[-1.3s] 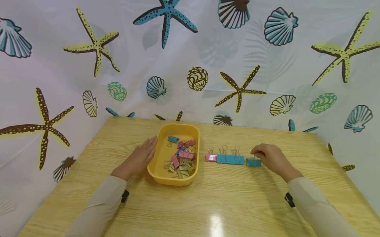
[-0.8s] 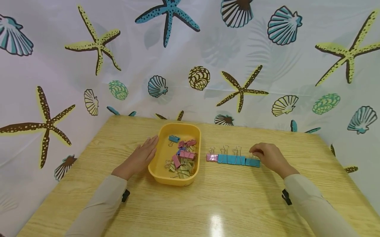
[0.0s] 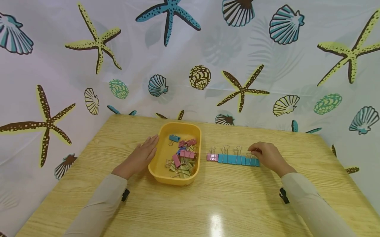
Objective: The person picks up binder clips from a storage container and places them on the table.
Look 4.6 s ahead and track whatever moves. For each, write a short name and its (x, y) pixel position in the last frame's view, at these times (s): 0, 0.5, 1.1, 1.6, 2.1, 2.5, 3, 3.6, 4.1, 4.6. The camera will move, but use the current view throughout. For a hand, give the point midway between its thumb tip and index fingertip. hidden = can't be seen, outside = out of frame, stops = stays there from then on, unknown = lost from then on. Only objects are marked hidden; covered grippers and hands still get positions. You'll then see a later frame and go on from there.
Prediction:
right hand: (248, 151) (248, 151) (247, 146) (242, 144) (207, 147) (183, 157) (176, 167) (177, 173) stops

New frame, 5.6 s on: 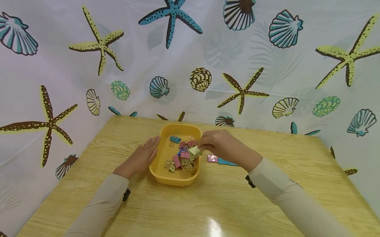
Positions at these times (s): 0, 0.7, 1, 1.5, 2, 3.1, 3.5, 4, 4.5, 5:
large yellow binder clip: (194, 151) (241, 154) (262, 157) (269, 164) (267, 164) stops
right hand: (200, 148) (245, 150) (263, 150) (268, 155) (264, 153) (260, 150) (261, 150) (260, 148) (235, 142) (189, 144)

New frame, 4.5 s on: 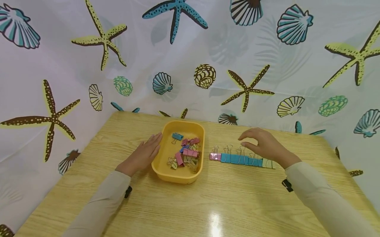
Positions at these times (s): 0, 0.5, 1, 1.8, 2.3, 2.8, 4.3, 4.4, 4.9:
pink binder clip: (179, 159) (179, 159) (179, 159) (180, 162) (180, 161) (179, 160) (198, 147) (203, 146) (233, 147)
right hand: (239, 141) (192, 142) (180, 151) (184, 156) (185, 154) (184, 153) (200, 137) (206, 135) (236, 136)

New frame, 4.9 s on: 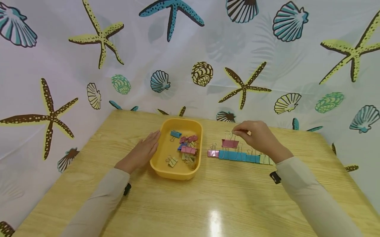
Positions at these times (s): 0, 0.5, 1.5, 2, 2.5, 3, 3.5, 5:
pink binder clip: (230, 144) (267, 149) (285, 163) (281, 161) (281, 162) (281, 162) (280, 162) hidden
right hand: (233, 133) (269, 138) (283, 151) (279, 149) (278, 150) (277, 149) (277, 149) (228, 135)

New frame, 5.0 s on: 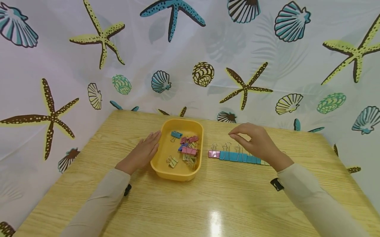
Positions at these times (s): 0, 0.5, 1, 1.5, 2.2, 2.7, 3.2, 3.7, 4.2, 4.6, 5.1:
small yellow binder clip: (173, 163) (173, 163) (173, 163) (173, 163) (175, 165) (174, 165) (177, 160) (182, 156) (204, 148) (238, 149) (283, 162)
right hand: (230, 136) (190, 139) (170, 151) (168, 159) (173, 160) (174, 158) (177, 154) (182, 149) (206, 143) (239, 146) (280, 155)

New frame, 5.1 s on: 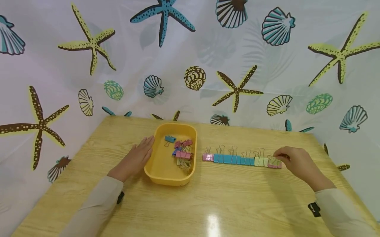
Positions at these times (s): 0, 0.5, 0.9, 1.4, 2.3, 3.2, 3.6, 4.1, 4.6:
small yellow binder clip: (275, 162) (290, 166) (286, 165) stops
right hand: (272, 155) (284, 158) (282, 154) (280, 155) (279, 158) (280, 155) (268, 145) (224, 140) (188, 151)

